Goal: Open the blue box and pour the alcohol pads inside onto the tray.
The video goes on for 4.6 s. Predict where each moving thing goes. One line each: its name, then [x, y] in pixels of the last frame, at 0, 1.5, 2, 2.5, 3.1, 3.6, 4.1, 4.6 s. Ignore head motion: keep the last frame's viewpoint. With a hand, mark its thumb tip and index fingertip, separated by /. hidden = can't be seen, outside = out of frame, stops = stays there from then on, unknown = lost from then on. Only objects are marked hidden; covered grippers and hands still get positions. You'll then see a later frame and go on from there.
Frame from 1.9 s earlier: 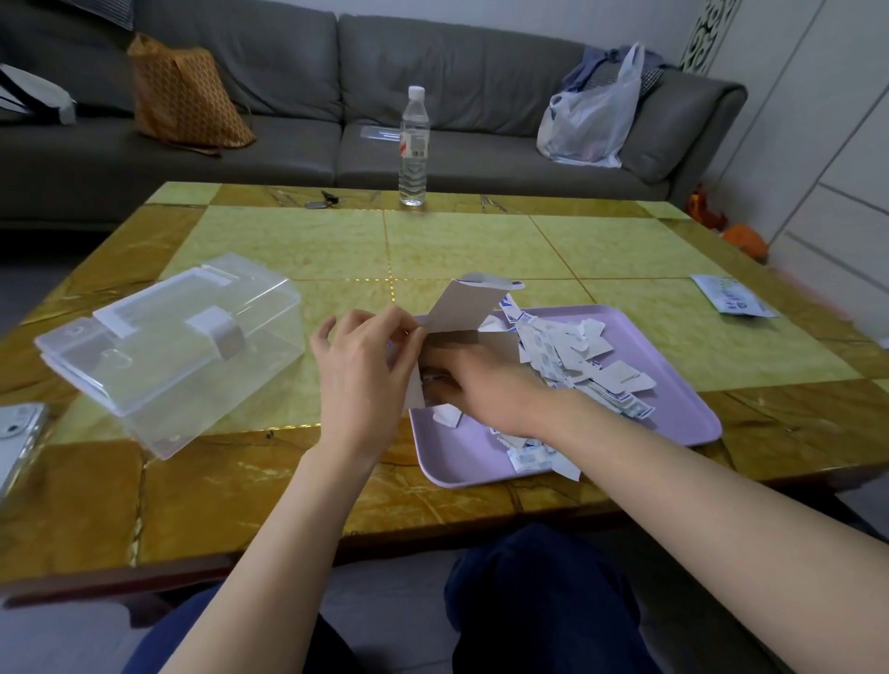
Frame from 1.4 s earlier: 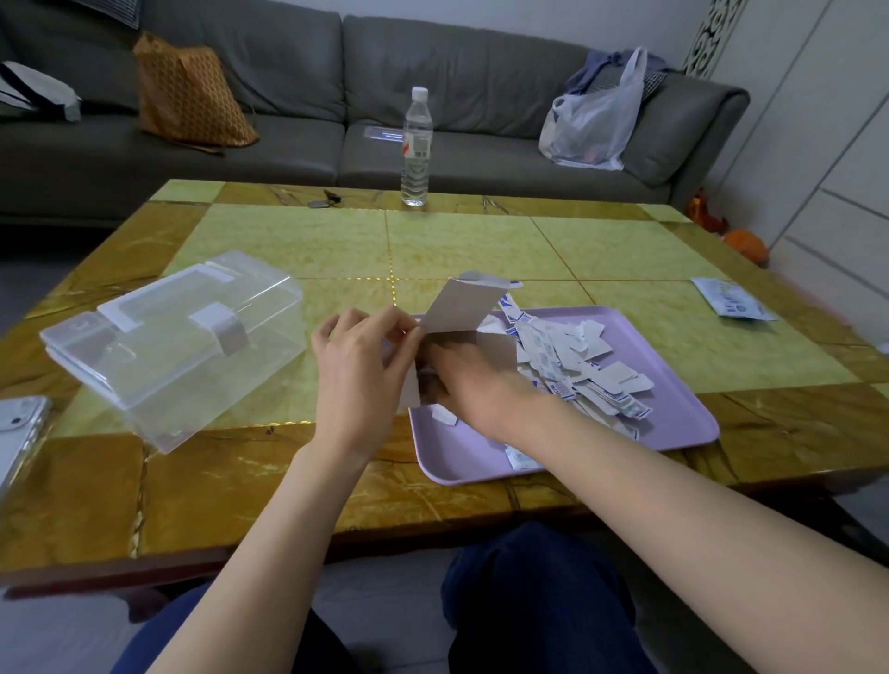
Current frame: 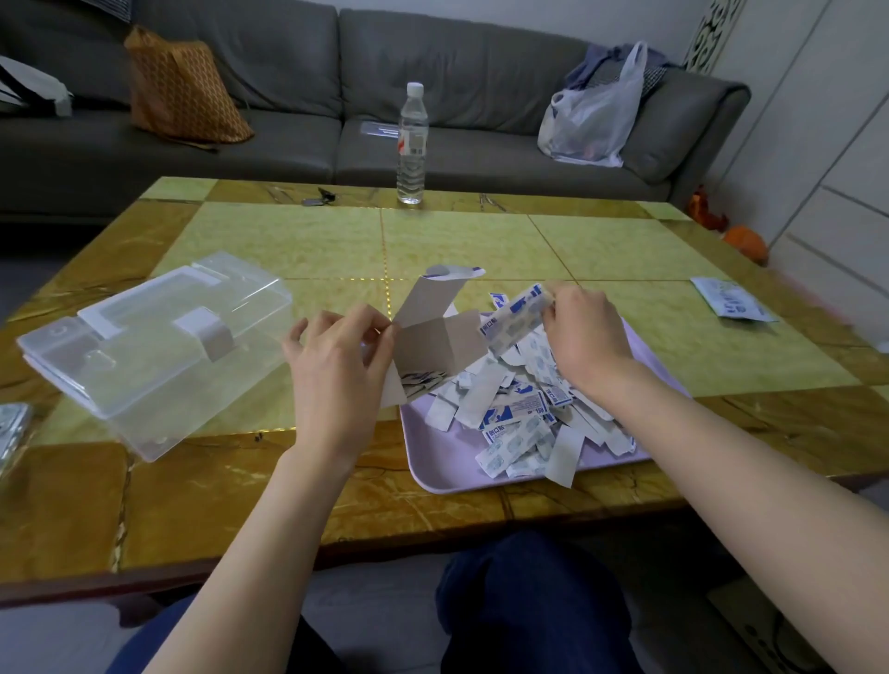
blue and white cardboard box: [417, 345] [426, 347] [464, 319] [501, 326] [513, 342] [507, 343] [465, 333] [393, 312]
handful of loose alcohol pads: hidden [443, 371] [562, 321] [591, 322] hidden hidden hidden hidden
left hand: [388, 328]/[382, 336] [410, 335]/[404, 350] [432, 301]/[427, 311] [477, 308]/[472, 315] [495, 326]/[490, 337] [500, 330]/[491, 344] [430, 313]/[419, 319] [349, 299]/[349, 308]
right hand: [571, 308]/[553, 315] [461, 380]/[452, 351] [585, 334]/[599, 372] [621, 344]/[613, 306] [516, 380]/[513, 382] [523, 363]/[503, 357] [595, 353]/[586, 348] [502, 399]/[497, 346]

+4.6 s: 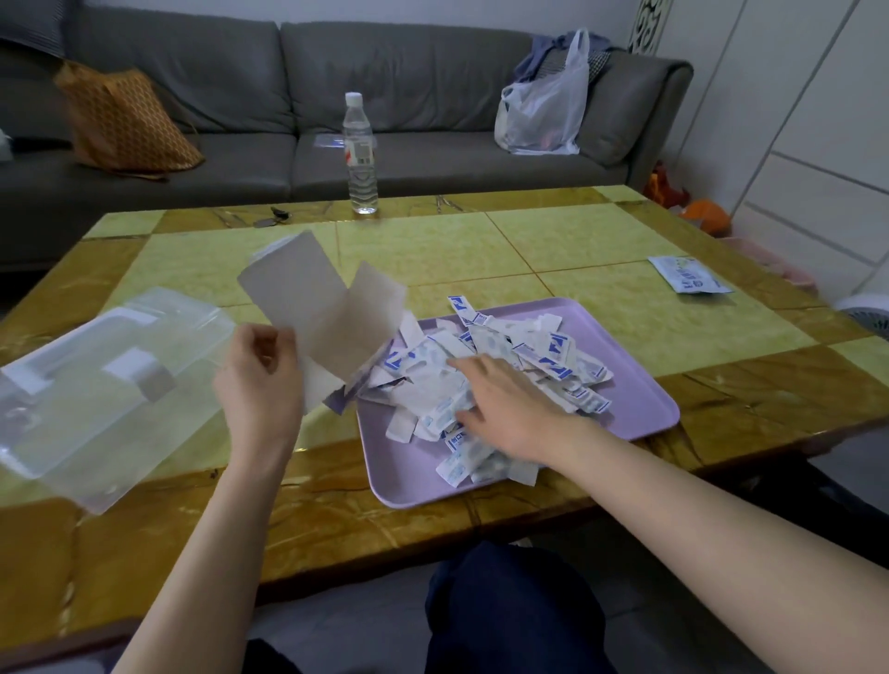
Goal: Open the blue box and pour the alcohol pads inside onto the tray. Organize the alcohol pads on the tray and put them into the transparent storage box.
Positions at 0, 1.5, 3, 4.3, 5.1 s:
blue and white cardboard box: [333, 331] [305, 320] stops
stack of wrapped alcohol pads: hidden [394, 425] [400, 397] [409, 433] [384, 425]
left hand: [282, 324]/[284, 333] [402, 435]/[402, 416] [373, 399]/[378, 408] [378, 468]/[388, 439] [320, 485]/[364, 435]
right hand: [457, 404]/[447, 351] [415, 422]/[389, 403] [422, 409]/[402, 377] [436, 450]/[402, 410] [404, 449]/[388, 430]

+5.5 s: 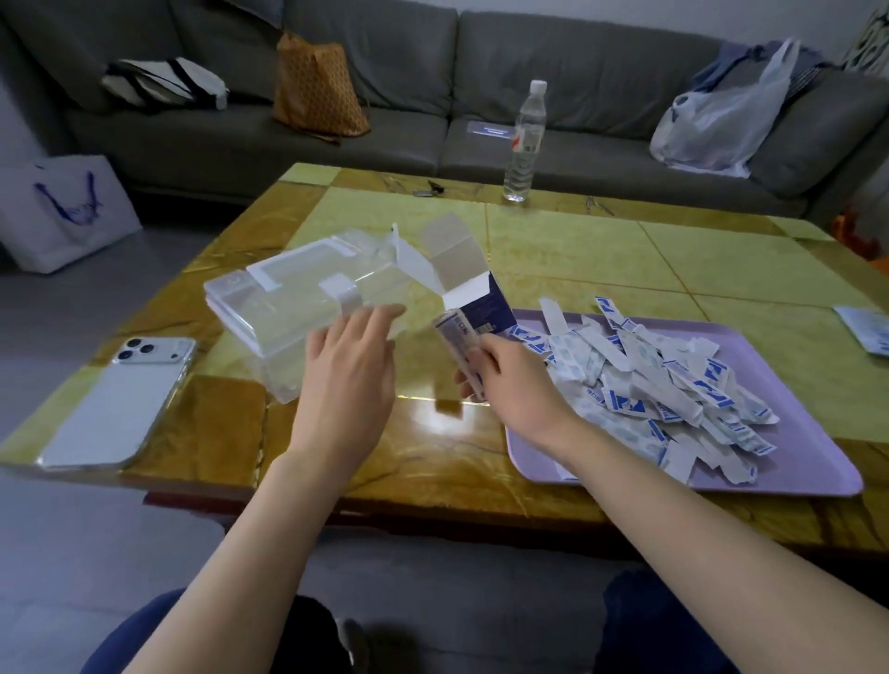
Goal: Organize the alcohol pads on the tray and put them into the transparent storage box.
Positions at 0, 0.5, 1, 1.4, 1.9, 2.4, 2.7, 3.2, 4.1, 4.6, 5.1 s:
transparent plastic storage box: [299, 306] [307, 308] [326, 304] [341, 315] [353, 325] [358, 341] [351, 359] [352, 359] [380, 382] stops
stack of wrapped alcohol pads: [461, 347] [355, 308] [367, 295] [383, 308] [371, 270] [375, 237] [395, 295] [359, 328] [329, 407] [321, 429] [326, 444]
left hand: [383, 342]/[396, 309] [272, 365]/[277, 304] [300, 365]/[306, 306] [326, 364]/[319, 312] [334, 369]/[325, 316] [314, 346]/[303, 304] [261, 287]/[240, 263] [262, 343]/[215, 278] [309, 396]/[279, 326] stops
right hand: [468, 346]/[451, 357] [361, 306]/[335, 310] [367, 305]/[351, 292] [379, 317]/[362, 310] [378, 263]/[353, 275] [385, 228]/[360, 239] [402, 284]/[381, 308] [377, 324]/[381, 353] [333, 403]/[343, 410] [327, 418]/[335, 421] [321, 399]/[330, 407]

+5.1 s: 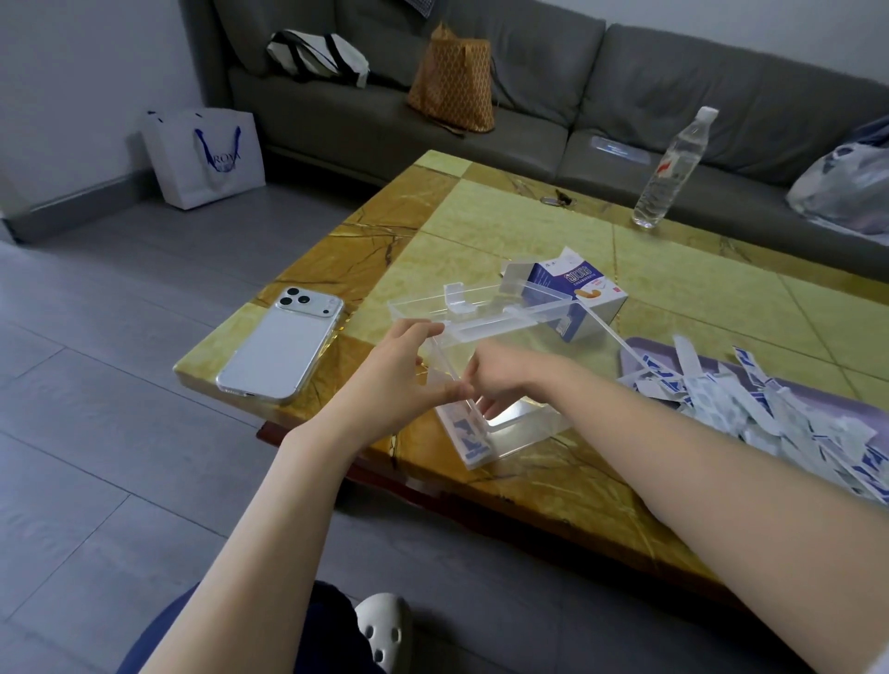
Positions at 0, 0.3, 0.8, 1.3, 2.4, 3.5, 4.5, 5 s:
stack of wrapped alcohol pads: hidden hidden hidden hidden [749, 419] [703, 469] stops
left hand: [478, 386]/[449, 313] [479, 387]/[448, 316] [629, 376]/[653, 348] [712, 464]/[702, 405] [762, 427]/[759, 380] [689, 455]/[685, 436] [677, 452]/[667, 436] [665, 464]/[684, 467]
right hand: [464, 386]/[465, 395] [475, 357]/[461, 365] [685, 364]/[685, 347] [718, 496]/[750, 430] [754, 424]/[746, 419] [728, 493]/[708, 439] [732, 473]/[709, 439] [744, 476]/[725, 445]

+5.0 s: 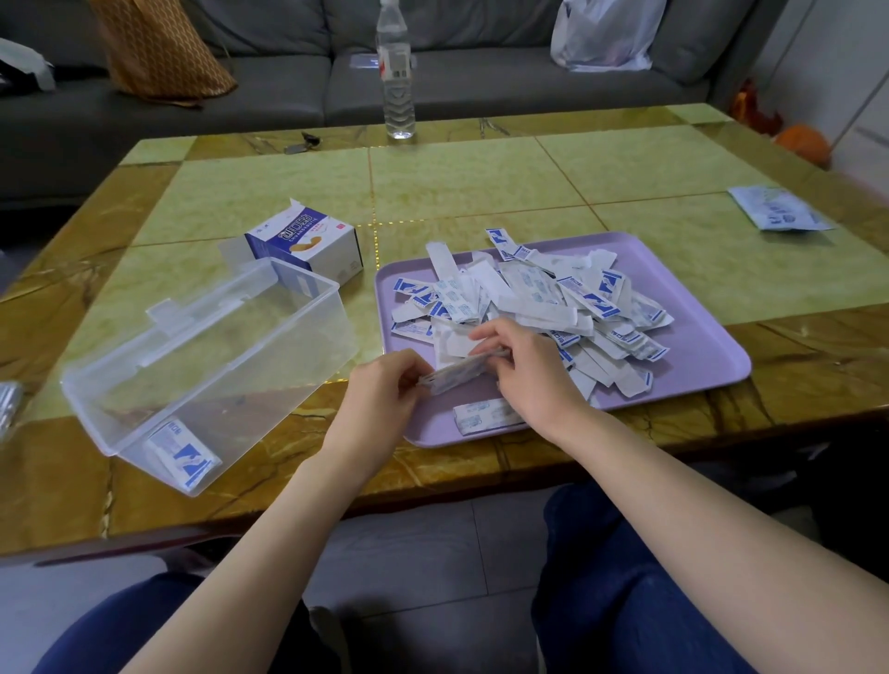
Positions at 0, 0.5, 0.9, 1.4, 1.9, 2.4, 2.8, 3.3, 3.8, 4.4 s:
stack of wrapped alcohol pads: [457, 372] [446, 378] [444, 385] [442, 377] [402, 372] [249, 351] [61, 355] [176, 386] [168, 436] [173, 444]
left hand: [419, 387]/[433, 381] [417, 409]/[439, 378] [424, 383]/[422, 385] [401, 421]/[412, 398] [384, 368]/[382, 368] [209, 355]/[230, 336] [66, 353]/[69, 348] [149, 441]/[90, 361] [154, 451]/[82, 358] [156, 451]/[85, 360]
right hand: [496, 359]/[469, 339] [489, 375]/[445, 357] [471, 376]/[440, 369] [465, 366]/[442, 355] [432, 376]/[404, 357] [270, 352]/[279, 339] [76, 358]/[114, 336] [192, 380]/[210, 380] [168, 424]/[200, 433] [188, 450]/[203, 422]

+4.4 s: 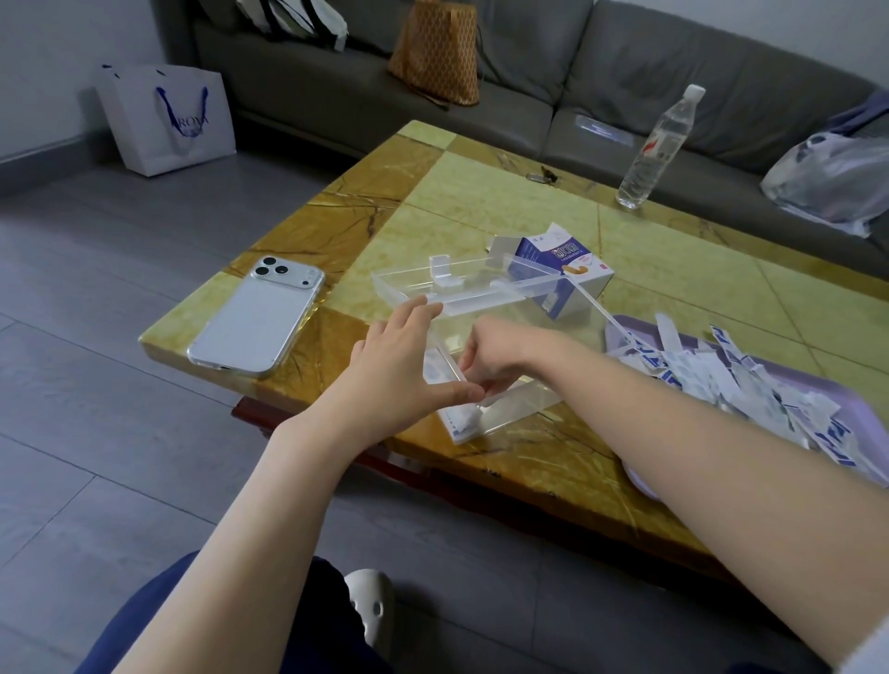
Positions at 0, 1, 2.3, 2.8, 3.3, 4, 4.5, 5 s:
stack of wrapped alcohol pads: [447, 382] [452, 399] [457, 392] stops
left hand: [488, 388]/[448, 290] [489, 389]/[451, 290] [517, 333]/[505, 260] [692, 422]/[697, 404] [703, 441]/[696, 412] [693, 426]/[693, 406] [682, 417]/[680, 415] [690, 420]/[681, 416]
right hand: [458, 393]/[461, 375] [460, 395]/[462, 388] [537, 279]/[522, 270] [703, 414]/[721, 366] [739, 427]/[757, 390] [815, 387]/[810, 396] [745, 421]/[748, 403] [760, 396]/[758, 385]

